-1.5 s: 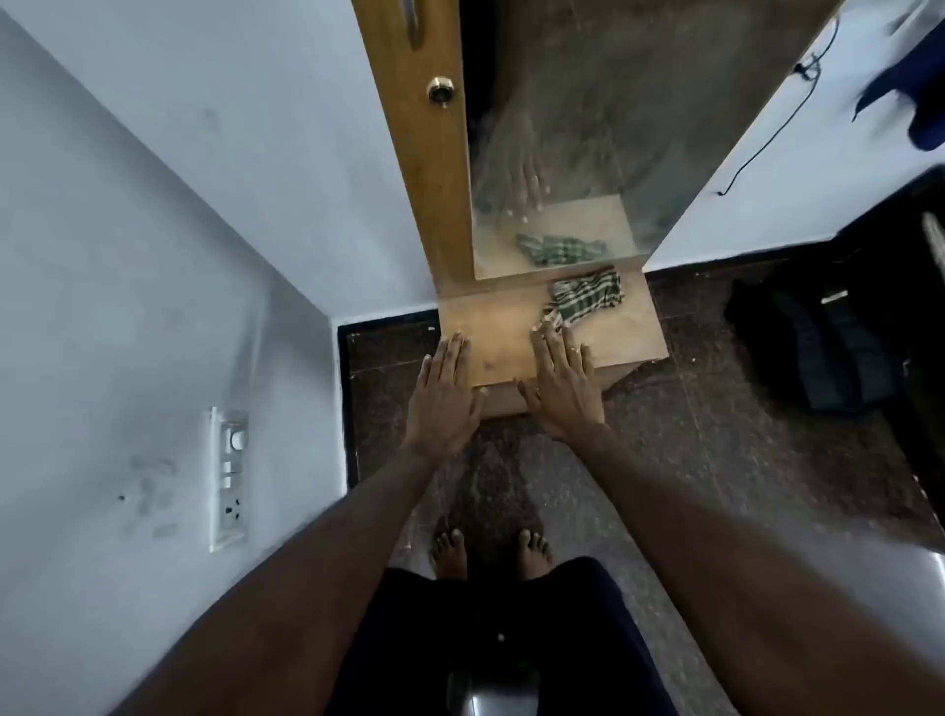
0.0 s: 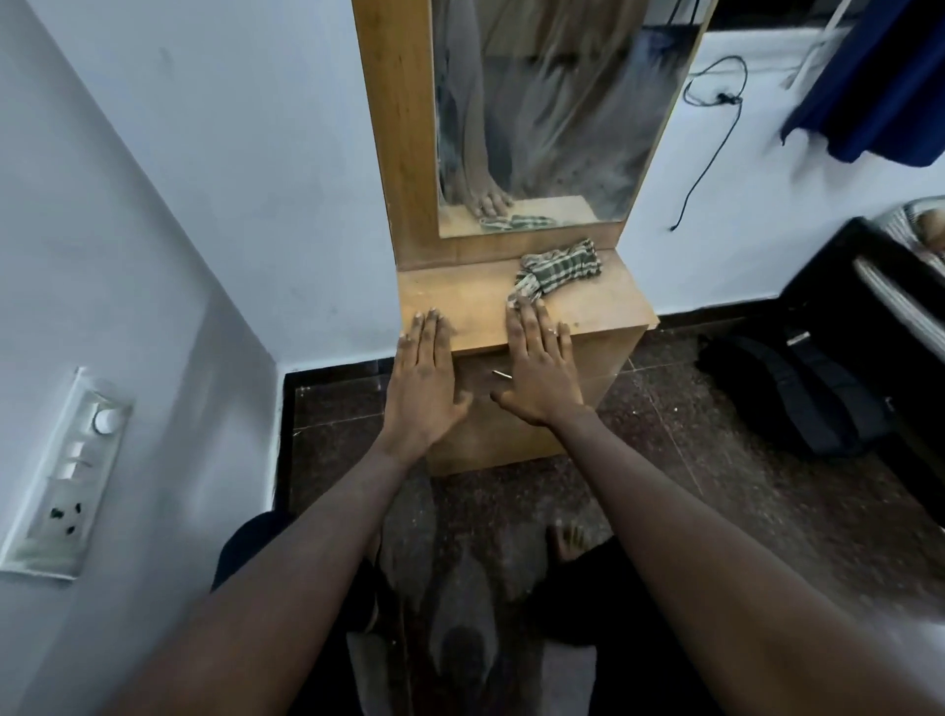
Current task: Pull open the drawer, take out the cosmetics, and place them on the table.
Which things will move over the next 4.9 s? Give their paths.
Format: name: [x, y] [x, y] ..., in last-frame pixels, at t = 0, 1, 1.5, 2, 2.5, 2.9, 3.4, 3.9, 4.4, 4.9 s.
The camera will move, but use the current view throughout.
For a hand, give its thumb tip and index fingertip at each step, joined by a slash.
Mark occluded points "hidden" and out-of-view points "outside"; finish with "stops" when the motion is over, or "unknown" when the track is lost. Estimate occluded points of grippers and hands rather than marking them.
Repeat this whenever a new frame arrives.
wooden drawer: [524, 366] [540, 383] [562, 457] stops
pink Vaseline tube: hidden [498, 355] [498, 355] [519, 424] [541, 427] [499, 352] [424, 262] [411, 223] stops
clear plastic case of cosmetics: hidden hidden [600, 381] [600, 381] [600, 381] [600, 381] [600, 381] [600, 381] [579, 381] [571, 362]
left hand: [468, 390]/[435, 316] [423, 368]/[432, 397] [468, 399]/[455, 430] [511, 453]/[504, 391] [523, 462]/[506, 412] [523, 387]/[494, 366] [459, 301]/[433, 291] [440, 260]/[413, 257] [528, 411]/[519, 393] [521, 398]/[510, 382]
right hand: [489, 390]/[515, 305] [541, 399]/[535, 391] [541, 386]/[539, 378] [519, 456]/[522, 389] [561, 411]/[574, 380] [531, 387]/[529, 374] [491, 391]/[494, 351] [494, 396]/[495, 385] [561, 414]/[579, 379] [572, 358]/[573, 353]

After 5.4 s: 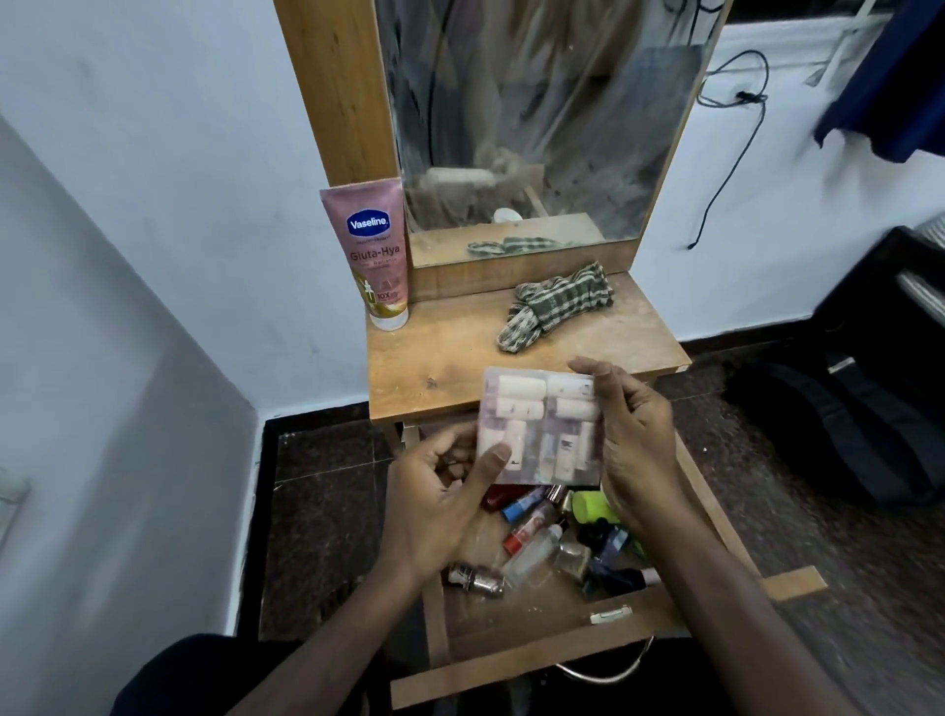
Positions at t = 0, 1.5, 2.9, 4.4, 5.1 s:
clear plastic case of cosmetics: [540, 427] [464, 280] stops
red perfume bottle: [502, 495] [502, 495] [514, 467] [532, 271] [529, 275]
small pink bottle with white cap: [436, 458] [436, 458] hidden [458, 445] [477, 467]
left hand: [501, 450]/[493, 427] [431, 318]/[418, 285] [474, 505]/[482, 443] [489, 448]/[486, 440] [500, 473]/[480, 427]
right hand: [598, 365]/[571, 371] [503, 288]/[510, 269] [507, 486]/[527, 423] [519, 292]/[552, 283] [549, 487]/[547, 448]

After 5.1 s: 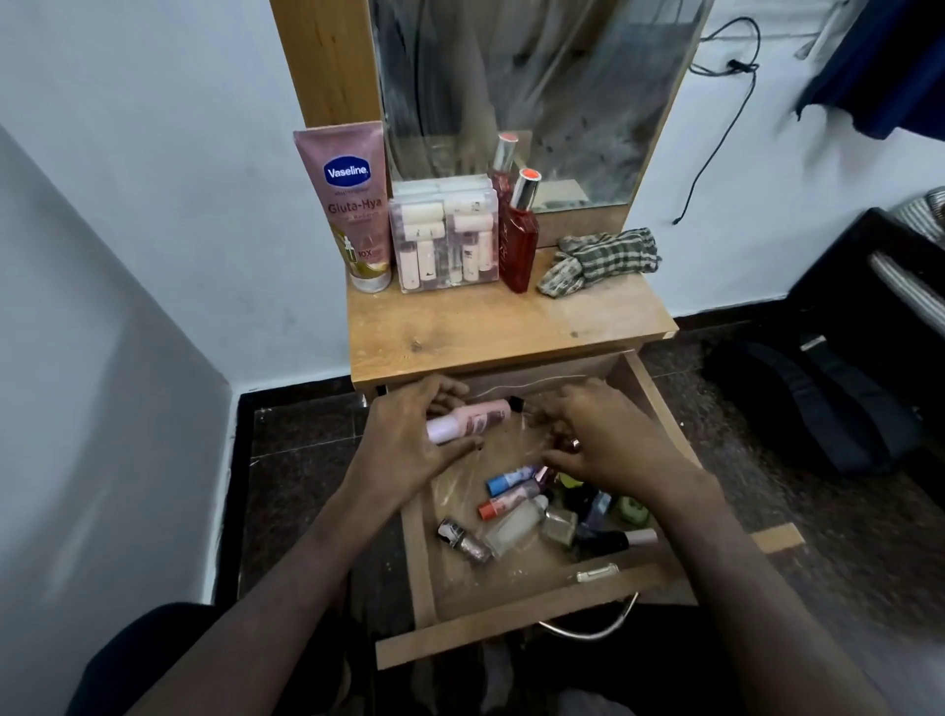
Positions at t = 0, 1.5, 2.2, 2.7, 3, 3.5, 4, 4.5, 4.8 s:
small pink bottle with white cap: [468, 422] [476, 391] [466, 378] [373, 293] [365, 276] stops
lime green stick container: [569, 478] [569, 478] [537, 417] [475, 303] [419, 276] [405, 270] stops
metallic pink bottle cap: [543, 475] [543, 475] [543, 475] [543, 475] [543, 475] [543, 475] [543, 475] [543, 475] [481, 449]
left hand: [487, 441]/[466, 394] [486, 415]/[471, 386] [480, 400]/[465, 378] [384, 323]/[365, 299] [378, 301]/[358, 282] [372, 302]/[353, 277] [447, 393]/[442, 387] [487, 457]/[483, 421] [494, 445]/[488, 425]
right hand: [536, 455]/[534, 417] [555, 437]/[566, 418] [540, 410]/[536, 401] [465, 326]/[482, 289] [414, 299]/[434, 261] [399, 305]/[423, 271] [492, 353]/[489, 347] [489, 508]/[541, 501] [488, 500]/[523, 486]

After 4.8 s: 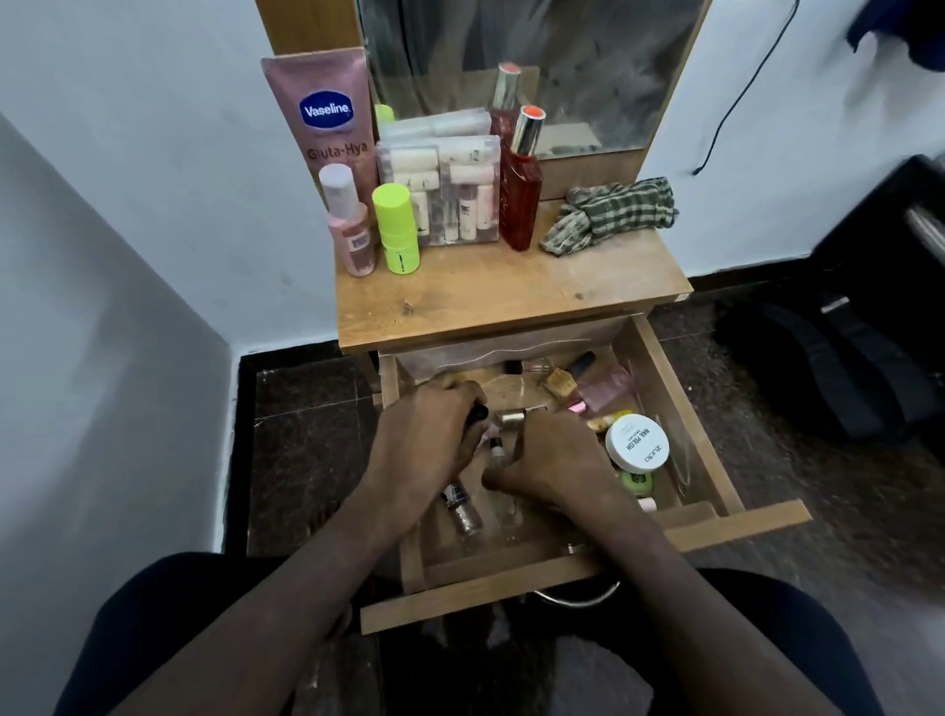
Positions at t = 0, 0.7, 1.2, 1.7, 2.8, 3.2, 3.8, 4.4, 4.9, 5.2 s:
slim clear perfume bottle: [502, 487] [480, 399] [479, 397] [462, 248] [434, 234] stops
metallic pink bottle cap: [478, 415] [457, 329] [464, 347] [468, 201] [432, 195] stops
pink glass perfume bottle: [602, 391] [602, 391] [602, 391] hidden [583, 414] [550, 391] [487, 346] [484, 243] [469, 227] [469, 228]
left hand: [490, 413]/[485, 392] [453, 345]/[452, 310] [462, 351]/[455, 337] [440, 365]/[442, 357] [473, 404]/[477, 396] [475, 403]/[476, 396] [503, 384]/[500, 369] [478, 387]/[478, 374] [464, 388]/[464, 385] [476, 396]/[470, 381]
right hand: [483, 469]/[520, 455] [483, 393]/[477, 383] [479, 383]/[483, 355] [461, 243]/[477, 220] [589, 417]/[584, 380] [578, 403]/[564, 378] [480, 378]/[502, 357] [486, 252]/[498, 231] [478, 245]/[492, 228] [578, 369]/[581, 352]

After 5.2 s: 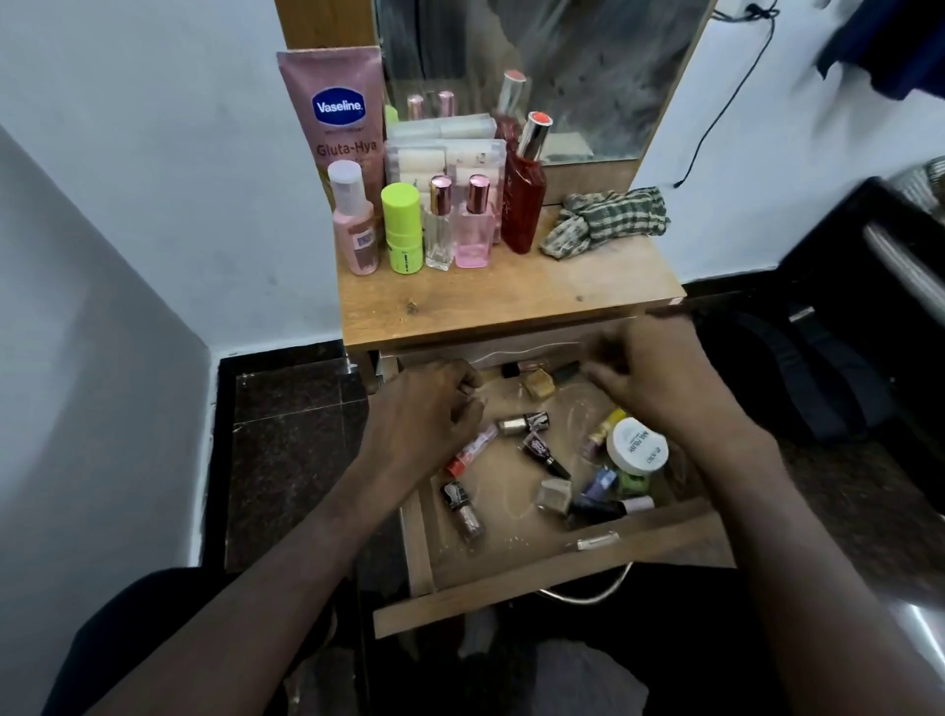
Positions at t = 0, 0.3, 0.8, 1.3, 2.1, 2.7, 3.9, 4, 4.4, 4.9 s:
round white jar: [638, 446] [610, 412] [573, 366] [526, 285] [528, 277] stops
beige nail polish with black cap: [555, 496] [555, 496] [555, 496] [555, 496] [555, 496] [555, 496] [462, 330] [446, 320] [414, 307] [379, 278]
mustard yellow nail polish with black cap: [542, 382] [542, 382] [542, 382] [542, 382] [542, 382] [542, 382] [544, 376] [543, 377] [546, 385] [450, 296]
green nail polish with black cap: [632, 481] [632, 481] [632, 481] [632, 481] [608, 470] hidden [555, 427] stops
glitter nail polish with printed cap: [462, 509] [462, 509] [462, 509] [462, 509] [466, 514] [481, 438] [464, 453] stops
blue nail polish: [598, 486] [598, 486] [598, 486] [598, 486] [585, 492] [539, 462] stops
yellow lip balm: [604, 431] [604, 431] [604, 431] [604, 431] [604, 431] [552, 407] [539, 406] stops
left hand: [480, 395]/[473, 380] [486, 392]/[480, 381] [486, 398]/[481, 389] [488, 401]/[483, 394] [470, 536]/[520, 399] [485, 451]/[483, 382] [464, 350]/[447, 323] [452, 337]/[430, 309] [431, 323]/[404, 293] [395, 294]/[373, 272]
right hand: [582, 368]/[584, 352] [617, 450]/[605, 417] [571, 336]/[579, 334] [535, 308]/[531, 288] [595, 529]/[592, 424] [539, 422]/[559, 396] [570, 390]/[559, 368] [571, 391]/[564, 370] [566, 387]/[575, 385] [450, 278]/[458, 274]

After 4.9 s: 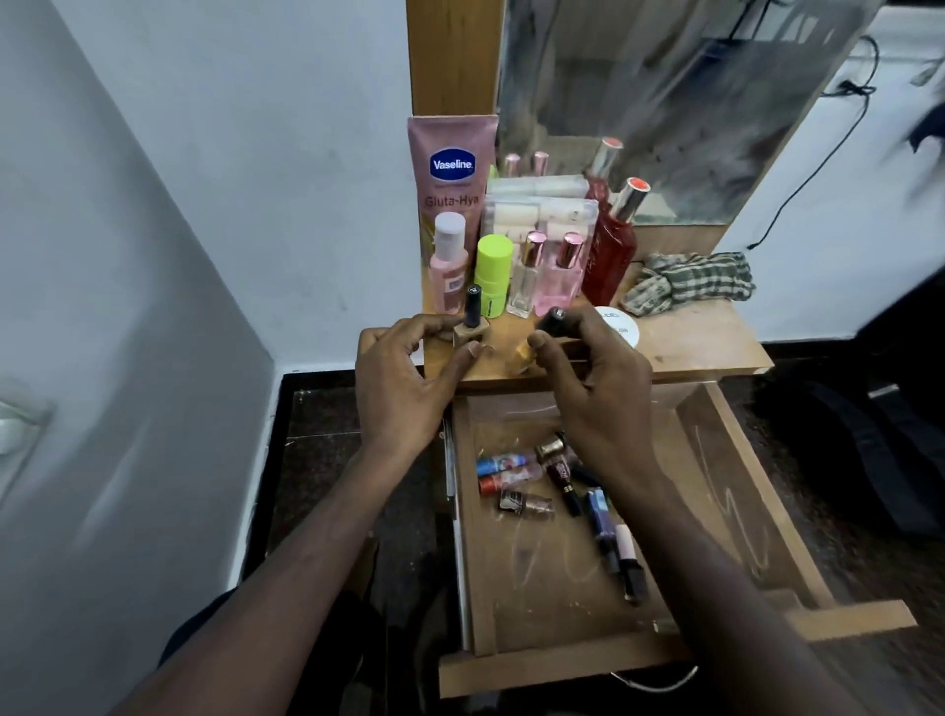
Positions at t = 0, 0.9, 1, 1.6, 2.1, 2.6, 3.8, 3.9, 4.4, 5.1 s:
beige nail polish with black cap: [471, 325] [449, 313] stops
mustard yellow nail polish with black cap: [532, 347] [486, 310] stops
green nail polish with black cap: [618, 487] [618, 487] [618, 487] [618, 487] [618, 487] [619, 489] [504, 361] [504, 362] [504, 361] [499, 345]
dark nail polish with gold cap: [552, 447] [552, 447] [552, 447] [552, 447] [552, 447] [552, 447] [552, 447] [552, 447] [568, 455] [603, 397]
left hand: [477, 339]/[458, 315] [444, 330]/[426, 317] [449, 328]/[426, 318] [552, 447]/[545, 425] [545, 433]/[553, 410] [552, 426]/[553, 416] [512, 370]/[494, 349] [512, 371]/[491, 350] [510, 368]/[489, 357] [506, 358]/[485, 331]
right hand: [537, 330]/[543, 326] [492, 329]/[509, 307] [493, 327]/[509, 310] [590, 422]/[591, 417] [619, 457]/[610, 444] [611, 502]/[620, 470] [621, 437]/[602, 406] [625, 436]/[600, 402] [571, 461]/[546, 433] [582, 424]/[581, 396]

